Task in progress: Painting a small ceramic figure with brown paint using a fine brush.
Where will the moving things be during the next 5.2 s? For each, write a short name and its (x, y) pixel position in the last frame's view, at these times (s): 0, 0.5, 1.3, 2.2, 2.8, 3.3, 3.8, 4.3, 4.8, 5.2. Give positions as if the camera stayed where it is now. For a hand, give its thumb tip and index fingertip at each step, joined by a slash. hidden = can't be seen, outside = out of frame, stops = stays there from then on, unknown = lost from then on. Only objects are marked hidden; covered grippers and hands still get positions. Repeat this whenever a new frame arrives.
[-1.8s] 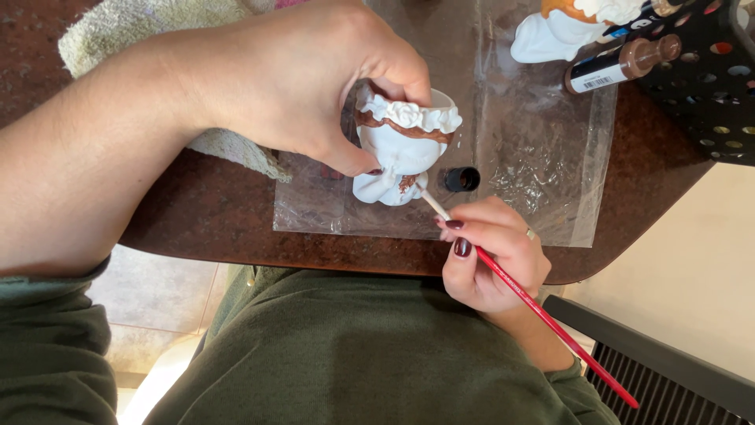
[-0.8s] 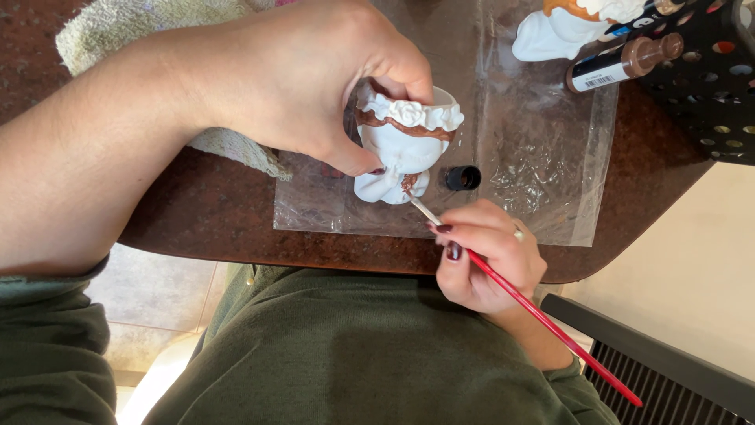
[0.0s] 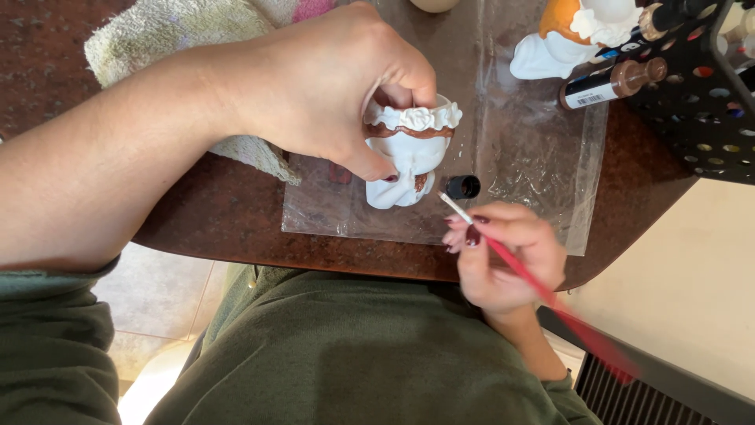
fine red paintbrush: (534, 284) (500, 299) (514, 299) (587, 227) (659, 214) (594, 230) (585, 231) (585, 232) (585, 234) (579, 238)
left hand: (384, 172)/(410, 140) (389, 171)/(406, 138) (388, 172)/(406, 136) (389, 172)/(415, 137) (394, 166)/(414, 134) (391, 171)/(402, 135) (390, 168)/(395, 132) (393, 169)/(397, 131) stops
right hand: (474, 226)/(488, 219) (449, 226)/(467, 229) (460, 227)/(477, 227) (497, 184)/(496, 185) (593, 195)/(580, 191) (482, 203)/(481, 195) (484, 197)/(491, 195) (480, 200)/(484, 198) stops

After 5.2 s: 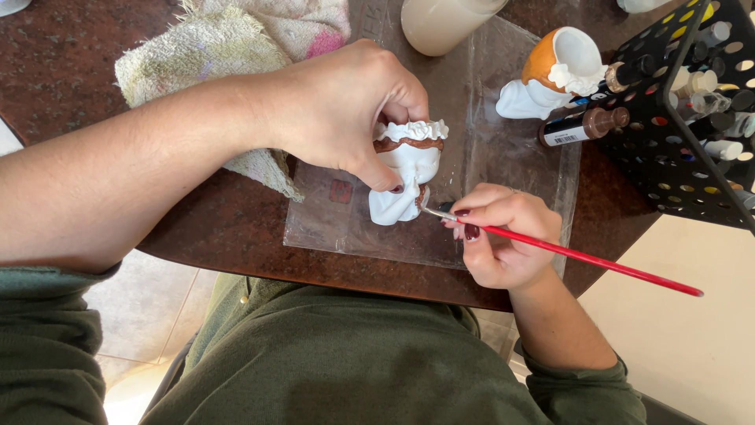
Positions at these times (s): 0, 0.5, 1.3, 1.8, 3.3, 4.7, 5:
white ceramic girl figurine with brown hair: (408, 164) (409, 165) (409, 164) (409, 164) (411, 196) (403, 215) (399, 214)
fine red paintbrush: (560, 250) (565, 253) (563, 242) (563, 243) (627, 354) (588, 319) (590, 320)
left hand: (389, 183)/(407, 152) (389, 185)/(406, 154) (388, 186)/(414, 155) (386, 187)/(416, 154) (416, 237)/(391, 240) (396, 254)/(376, 256) (391, 246)/(383, 247)
right hand: (470, 217)/(474, 215) (473, 219)/(478, 219) (472, 214)/(477, 210) (474, 213)/(476, 209) (607, 329)/(644, 340) (551, 281)/(600, 295) (561, 287)/(602, 302)

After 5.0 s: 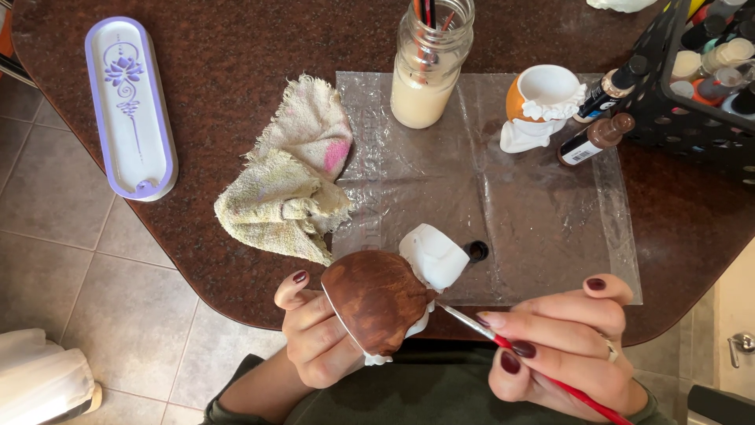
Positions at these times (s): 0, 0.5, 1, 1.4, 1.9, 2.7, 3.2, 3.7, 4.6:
white ceramic girl figurine with brown hair: (390, 292) (395, 293) (393, 292) (393, 293) (394, 293) (399, 293) (395, 300) (405, 329) (404, 334)
fine red paintbrush: (537, 366) (540, 366) (532, 371) (540, 374) (683, 272) (582, 272) (657, 313) (557, 378) (531, 375)
left hand: (389, 318)/(381, 321) (392, 321)/(385, 325) (390, 322)/(388, 321) (393, 316)/(383, 324) (397, 331)/(370, 336) (397, 339)/(370, 340) (397, 335)/(386, 330) (406, 355)/(402, 349) (383, 360)/(393, 353)
right hand: (504, 336)/(544, 346) (515, 347)/(547, 351) (497, 343)/(525, 347) (513, 352)/(548, 357) (585, 257)/(586, 257) (503, 255)/(516, 254) (636, 313)/(645, 300) (533, 376)/(575, 365) (515, 366)/(559, 364)

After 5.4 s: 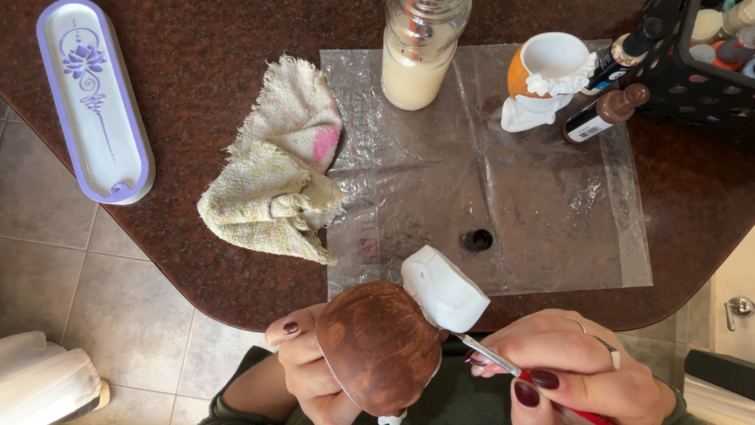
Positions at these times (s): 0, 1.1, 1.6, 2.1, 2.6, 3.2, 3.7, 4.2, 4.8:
left hand: (373, 372)/(366, 376) (351, 363)/(375, 354) (353, 350)/(379, 354) (353, 373)/(357, 373) (359, 358)/(378, 358) (382, 381)/(369, 373) (391, 387)/(377, 369) (389, 383)/(363, 381) (385, 359)/(389, 358)

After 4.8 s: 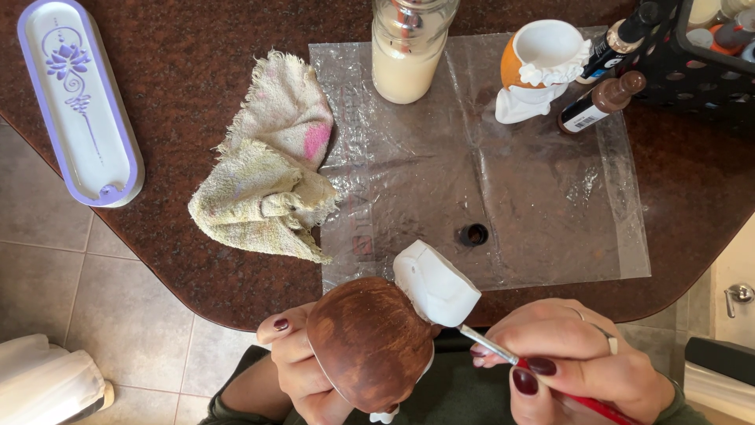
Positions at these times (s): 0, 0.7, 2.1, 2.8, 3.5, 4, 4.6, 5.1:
fine red paintbrush: (539, 373) (548, 370) (549, 370) (542, 373) (552, 365) stops
left hand: (381, 358)/(385, 356) (373, 360)/(365, 367) (381, 400)/(357, 377) (384, 390)/(360, 373) (381, 380)/(360, 370) (385, 383)/(362, 369) (389, 378)/(366, 364) (386, 371)/(365, 366)
right hand: (518, 364)/(552, 353) (524, 356)/(559, 344) (524, 365)/(560, 344) (520, 365)/(551, 350) (518, 355)/(558, 336) (516, 354)/(548, 337) (513, 363)/(555, 346) (517, 360)/(563, 344)

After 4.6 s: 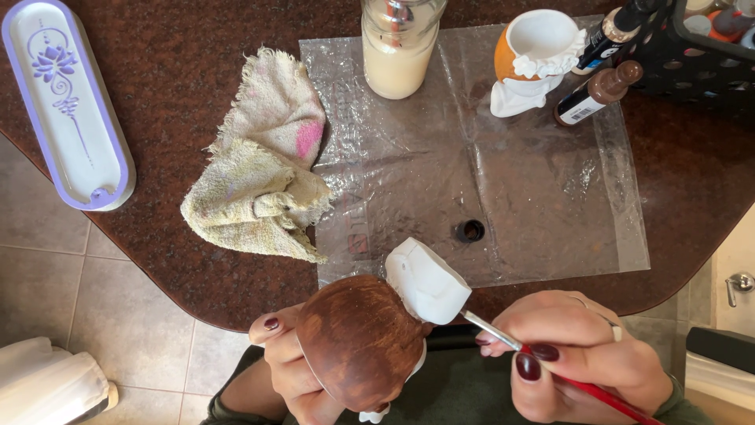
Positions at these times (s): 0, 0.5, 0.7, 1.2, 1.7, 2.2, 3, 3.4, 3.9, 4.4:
white ceramic girl figurine with brown hair: (376, 327) (377, 327) (377, 327) (377, 325) (376, 243) (397, 234) (395, 240) (402, 269) (405, 319) (405, 320)
fine red paintbrush: (556, 367) (553, 368) (552, 370) (563, 365) (665, 251) (596, 241) (644, 253) (677, 361) (562, 401) (570, 401)
left hand: (383, 377)/(361, 364) (381, 370)/(360, 366) (381, 371)/(360, 367) (379, 363)/(354, 366) (387, 278)/(339, 264) (399, 272)/(361, 235) (404, 275)/(370, 231) (407, 312)/(364, 295) (389, 377)/(354, 354) (393, 373)/(354, 354)
right hand: (509, 361)/(551, 344) (513, 359)/(560, 343) (512, 360)/(557, 342) (522, 362)/(561, 341) (608, 236)/(614, 232) (501, 226)/(516, 230) (520, 235)/(531, 239) (604, 332)/(615, 321) (532, 386)/(558, 378) (534, 385)/(556, 369)

